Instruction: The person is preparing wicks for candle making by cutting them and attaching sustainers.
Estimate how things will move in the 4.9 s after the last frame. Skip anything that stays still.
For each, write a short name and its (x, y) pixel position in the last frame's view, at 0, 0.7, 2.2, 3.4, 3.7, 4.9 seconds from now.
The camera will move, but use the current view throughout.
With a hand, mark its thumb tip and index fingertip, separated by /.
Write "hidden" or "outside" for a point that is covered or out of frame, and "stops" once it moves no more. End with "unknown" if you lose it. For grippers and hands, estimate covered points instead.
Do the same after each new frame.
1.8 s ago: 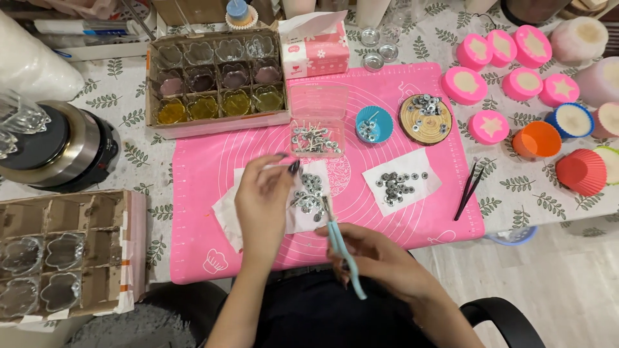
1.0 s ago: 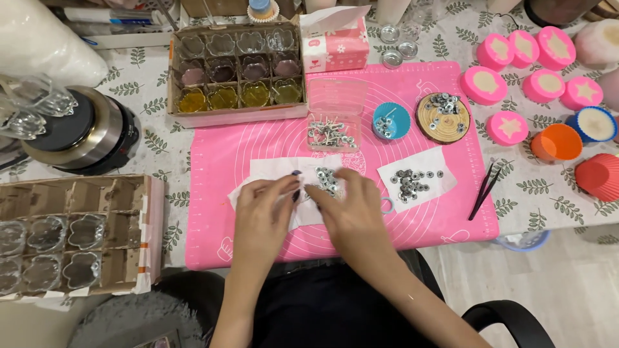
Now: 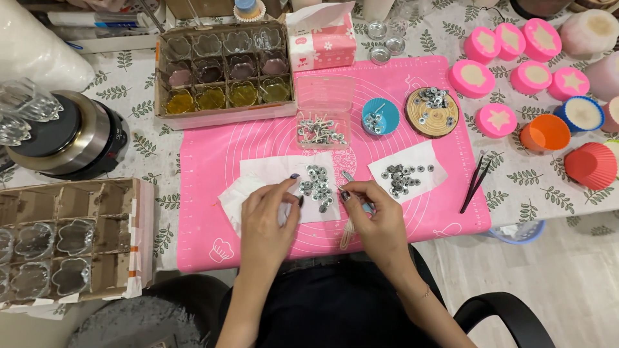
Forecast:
light blue scissors: (361, 197) (361, 197) (361, 197) (357, 201) (358, 195) (353, 236)
bundle of white wick string: (348, 230) (344, 235) (323, 228) (315, 225) (319, 218) (330, 206)
small metal wick sustainer: hidden (294, 193) (310, 193) (300, 197) (298, 191) (315, 184)
left hand: (296, 206)/(294, 180) (295, 199)/(285, 180) (304, 197)/(297, 178) (292, 206)/(285, 186) (291, 199)/(282, 183) (307, 191)/(296, 181)
right hand: (349, 198)/(345, 190) (338, 203)/(337, 196) (317, 204)/(318, 195) (374, 214)/(372, 200) (362, 213)/(367, 190) (345, 242)/(313, 228)

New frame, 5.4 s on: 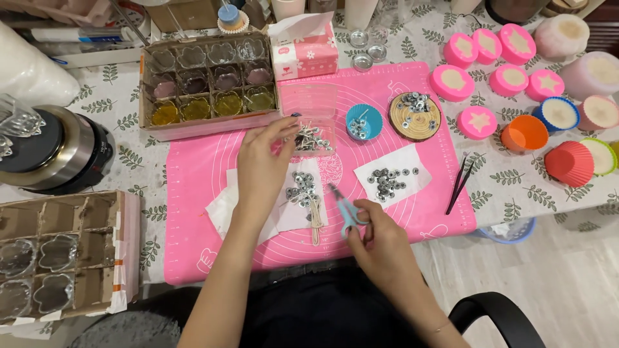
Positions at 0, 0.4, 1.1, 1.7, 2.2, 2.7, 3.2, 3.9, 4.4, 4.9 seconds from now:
light blue scissors: (346, 211) (337, 200) (326, 197) (326, 197) (326, 197) (326, 197) (326, 197) (326, 197) (338, 214) (337, 210)
bundle of white wick string: (315, 222) (315, 222) (321, 225) (316, 230) (304, 232) (308, 233) (298, 226) (313, 237) (294, 223) (290, 222)
small metal wick sustainer: hidden hidden hidden hidden (282, 198) (294, 201) (296, 199) (298, 215) (288, 200) (280, 197)
left hand: (293, 137)/(294, 117) (271, 189)/(268, 168) (287, 200)/(282, 176) (279, 200)/(272, 178) (271, 197)/(268, 177) (283, 205)/(284, 185) (289, 206)/(285, 188) (286, 222)/(273, 190) (277, 212)/(267, 188) (274, 208)/(263, 188)
right hand: (350, 230)/(356, 199) (343, 209)/(344, 193) (338, 203)/(332, 199) (332, 209)/(326, 201) (317, 216)/(314, 207) (307, 215)/(309, 208) (303, 211)/(304, 203) (307, 218)/(303, 210) (349, 226)/(355, 201) (345, 220)/(359, 194)

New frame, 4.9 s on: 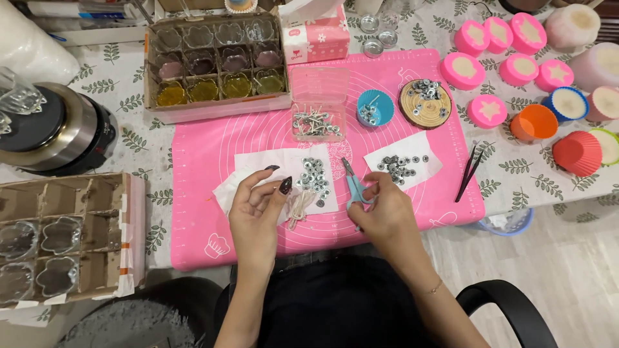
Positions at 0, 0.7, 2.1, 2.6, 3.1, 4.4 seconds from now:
light blue scissors: (354, 189) (314, 225) (359, 188) (341, 176) stops
bundle of white wick string: (299, 206) (295, 211) (292, 205) (292, 207) (306, 213) (311, 213)
left hand: (284, 191)/(272, 172) (282, 187)/(272, 169) (295, 118)/(291, 98) (252, 168)/(246, 146) (277, 189)/(275, 167) (297, 189)/(297, 179)
right hand: (354, 205)/(368, 180) (317, 239)/(298, 228) (362, 212)/(360, 181) (296, 202)/(301, 183) (306, 200)/(303, 189) (325, 207)/(323, 189)

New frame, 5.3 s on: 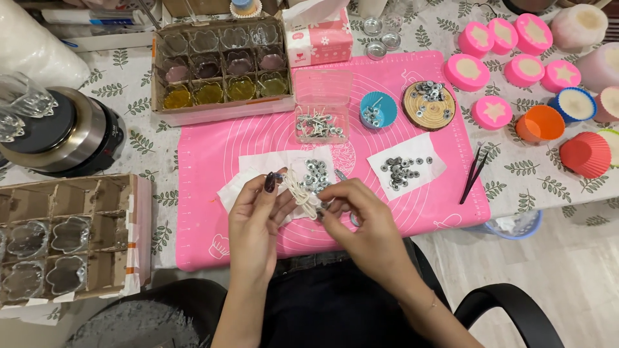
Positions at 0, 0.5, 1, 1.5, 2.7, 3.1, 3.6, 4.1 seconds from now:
bundle of white wick string: (303, 195) (312, 181) (312, 189) (303, 190) (268, 196) (294, 205) (313, 211) (315, 208)
left hand: (270, 187)/(276, 179) (275, 188)/(279, 181) (283, 194)/(284, 183) (268, 190)/(267, 164) (250, 189)/(260, 181) (274, 191)/(284, 185) (301, 196)/(312, 191) (307, 195)/(311, 193)
right hand: (326, 216)/(323, 199) (343, 190)/(318, 199) (336, 190)/(319, 185) (328, 198)/(319, 188) (325, 222)/(319, 216) (319, 220)/(311, 198) (334, 187)/(321, 188) (330, 191)/(324, 188)

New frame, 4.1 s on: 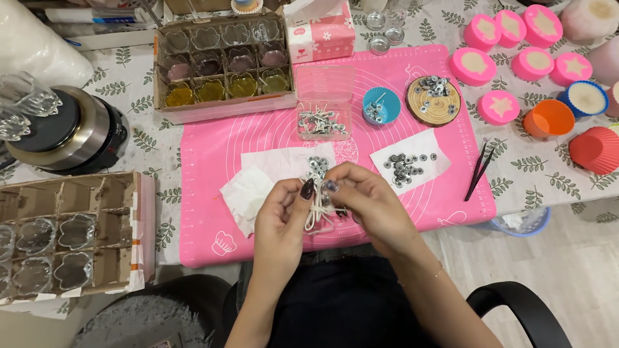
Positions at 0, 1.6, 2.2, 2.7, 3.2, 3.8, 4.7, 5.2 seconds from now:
bundle of white wick string: (318, 206) (387, 179) (360, 257) (354, 197) (352, 200) (374, 195) (360, 194) (347, 191)
small metal wick sustainer: hidden hidden hidden hidden (325, 204) (325, 204) (325, 204) (315, 182)
left hand: (309, 193)/(314, 191) (196, 194)/(199, 176) (275, 220)/(278, 177) (310, 201)/(311, 158) (314, 200)/(298, 170) (320, 214)/(310, 184) (320, 221)/(312, 192) (302, 191)/(306, 170)
right hand: (332, 189)/(327, 186) outside (557, 218)/(565, 197) (363, 206)/(350, 198) (356, 206)/(350, 198) (362, 197)/(357, 193) (354, 194)/(348, 191) (340, 198)/(336, 191)

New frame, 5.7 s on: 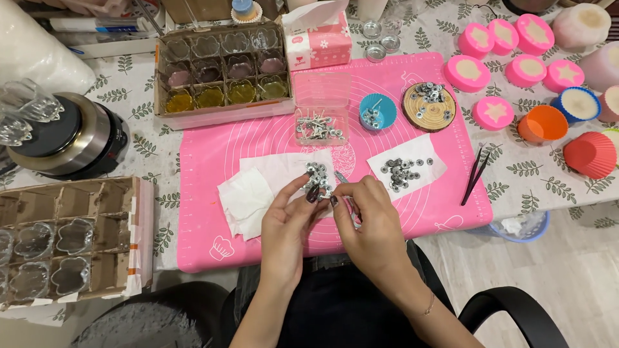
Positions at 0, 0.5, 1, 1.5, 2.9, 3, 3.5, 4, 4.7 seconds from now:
light blue scissors: (344, 183) (344, 183) (344, 183) (344, 183) (344, 183) (344, 183) (354, 195) (395, 157) (322, 224)
bundle of white wick string: (331, 199) (327, 201) (328, 199) (326, 197) (316, 202) (320, 202) (337, 215) (320, 218) (396, 250)
small metal wick sustainer: (320, 192) (318, 193) (320, 194) (321, 193) (315, 200) (314, 199) (304, 192) (299, 186) (304, 184)
left hand: (310, 198)/(311, 179) (308, 196)/(306, 178) (309, 198)/(309, 180) (311, 198)/(309, 179) (309, 206)/(297, 184) (308, 207)/(302, 189) (296, 202)/(286, 183) (294, 196)/(284, 185) (297, 193)/(281, 187)
right hand: (338, 203)/(339, 194) (335, 207)/(336, 195) (334, 206)/(335, 195) (330, 201)/(332, 194) (323, 206)/(317, 204) (326, 204)/(322, 200) (363, 211)/(368, 189) (379, 178)/(395, 145) (331, 232)/(311, 228)

